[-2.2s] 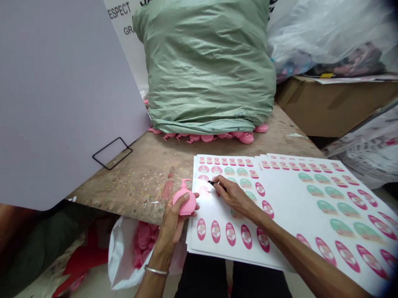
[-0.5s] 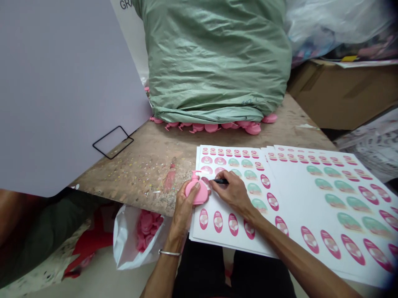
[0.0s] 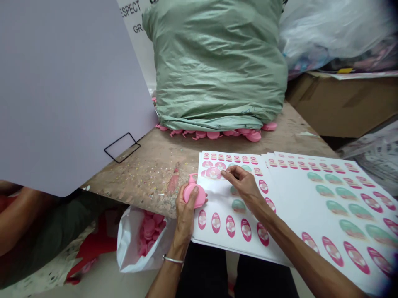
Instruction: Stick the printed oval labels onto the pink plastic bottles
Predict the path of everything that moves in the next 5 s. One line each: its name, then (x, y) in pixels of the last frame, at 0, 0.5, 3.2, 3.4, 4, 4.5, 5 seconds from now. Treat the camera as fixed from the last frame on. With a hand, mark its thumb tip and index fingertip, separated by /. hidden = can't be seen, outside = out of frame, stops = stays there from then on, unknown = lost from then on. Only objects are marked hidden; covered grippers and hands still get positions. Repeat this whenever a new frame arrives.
pink plastic pump bottle: (195, 195) (209, 196) hidden hidden hidden hidden hidden
pink plastic pump bottle: (254, 136) (254, 136) (254, 135) (249, 151) (234, 221) (215, 179) (215, 178)
small black blade tool: (231, 172) (238, 197) hidden (264, 150) (256, 231) (233, 170) (233, 173)
pink oval label: (213, 173) (214, 197) hidden hidden hidden hidden hidden
left hand: (197, 186)/(195, 182) (197, 182)/(210, 182) unknown
right hand: (222, 171)/(226, 176) (223, 193)/(217, 189) (255, 142)/(256, 140) (258, 149)/(256, 152) (244, 229)/(238, 219) (234, 169)/(234, 172) (232, 172)/(233, 175)

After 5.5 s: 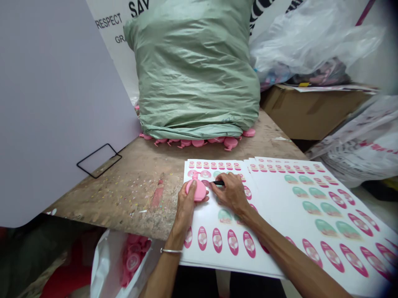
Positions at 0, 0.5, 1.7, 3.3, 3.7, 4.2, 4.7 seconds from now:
pink plastic pump bottle: (231, 143) (231, 143) (231, 143) (220, 157) (192, 215) (182, 192) (184, 192)
small black blade tool: (218, 183) (228, 188) (224, 190) (233, 147) (219, 199) (201, 180) (202, 181)
pink oval label: (206, 184) (205, 188) (201, 192) hidden hidden hidden hidden
left hand: (196, 181)/(198, 181) (187, 180)/(203, 180) (187, 181)/(204, 181) (147, 226)/(144, 215) (198, 211)/(194, 196) (184, 182)/(185, 181) (186, 183)/(188, 182)
right hand: (211, 182)/(216, 182) (214, 185)/(210, 183) (211, 189)/(208, 186) (226, 150)/(228, 157) (212, 186)/(214, 197) (201, 180)/(201, 182) (203, 181)/(203, 183)

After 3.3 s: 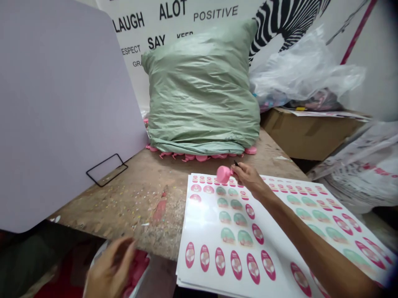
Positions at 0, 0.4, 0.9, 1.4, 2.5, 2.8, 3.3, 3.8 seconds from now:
pink plastic pump bottle: (224, 174) (197, 229) (188, 206) (189, 207) (188, 207) (186, 208) (198, 217) (199, 219)
small black blade tool: (237, 165) (224, 216) (205, 195) (206, 196) (208, 197) (217, 187) (222, 211) (222, 213)
pink oval label: (196, 198) (196, 198) hidden hidden (195, 198) (200, 185) (199, 216) (199, 219)
left hand: (153, 239)/(149, 228) (203, 227)/(199, 211) (190, 196)/(190, 195) (191, 197)/(193, 196) (188, 197)/(192, 195) (186, 198)/(188, 197) (187, 200)/(204, 204) (187, 201)/(205, 205)
right hand: (230, 167)/(232, 174) (217, 201)/(219, 214) (206, 195)/(205, 197) (207, 197)/(207, 198) (200, 197)/(206, 197) (208, 184)/(211, 190) (206, 210)/(201, 208) (208, 213)/(203, 209)

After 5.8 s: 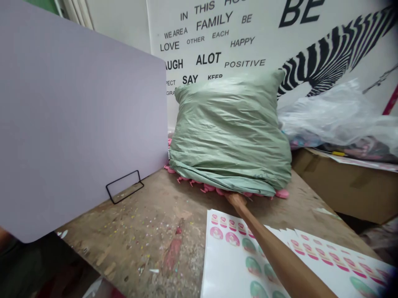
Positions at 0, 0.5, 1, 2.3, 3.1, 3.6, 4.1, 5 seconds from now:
pink plastic pump bottle: hidden (224, 231) outside (227, 245) (226, 244) (225, 243) (236, 262) (239, 262)
small black blade tool: (231, 243) (243, 229) outside (247, 237) (245, 237) (263, 244) (267, 269) (264, 265)
pink oval label: (233, 239) (233, 239) (233, 239) (233, 239) (234, 238) (238, 238) (237, 263) (239, 261)

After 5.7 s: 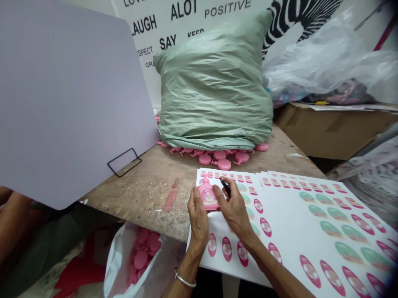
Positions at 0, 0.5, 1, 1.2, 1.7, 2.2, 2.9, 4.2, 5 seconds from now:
pink plastic pump bottle: (208, 196) (137, 238) hidden hidden hidden hidden hidden hidden hidden
pink plastic pump bottle: (224, 165) (224, 165) (223, 162) (216, 179) (194, 190) (199, 187) (198, 188) (202, 193) (215, 205)
small black blade tool: (226, 186) (241, 170) (229, 177) (225, 180) (216, 176) (213, 180) (214, 178) (220, 170) (237, 203)
pink oval label: (208, 195) (138, 238) hidden hidden hidden hidden hidden hidden hidden
pink oval label: hidden (203, 182) (203, 182) (203, 182) (203, 182) (203, 182) (205, 182) (204, 158) (217, 205)
left hand: (203, 191)/(201, 189) (141, 226)/(143, 227) unknown
right hand: (214, 186)/(219, 178) (231, 170)/(235, 166) (218, 162)/(226, 160) (214, 177)/(217, 182) (216, 176)/(217, 178) (214, 180)/(213, 182) (213, 179)/(214, 180) (209, 159)/(213, 168) (225, 203)/(221, 199)

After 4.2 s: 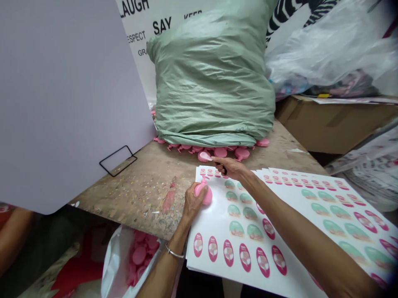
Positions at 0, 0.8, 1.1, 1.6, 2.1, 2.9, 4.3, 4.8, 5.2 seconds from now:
pink plastic pump bottle: (203, 194) (218, 210) (218, 209) (215, 208) (216, 209) (215, 208) hidden hidden hidden
pink plastic pump bottle: (220, 152) (220, 152) (220, 152) (220, 152) (220, 152) (220, 152) (220, 152) (219, 153) (219, 213)
small black blade tool: (223, 169) (243, 207) (243, 207) (239, 206) (240, 207) (239, 206) (234, 170) (232, 190) (230, 212)
pink oval label: (206, 156) (223, 214) (221, 213) (217, 211) (217, 212) (217, 211) hidden hidden hidden
left hand: (208, 186)/(205, 186) (207, 192)/(221, 195) stops
right hand: (210, 158)/(215, 167) (230, 208)/(225, 202) (228, 209)/(224, 200) (226, 208)/(222, 200) (226, 208)/(222, 200) (224, 207)/(221, 199) (223, 172)/(228, 165) (216, 158)/(225, 155) (216, 225)/(224, 204)

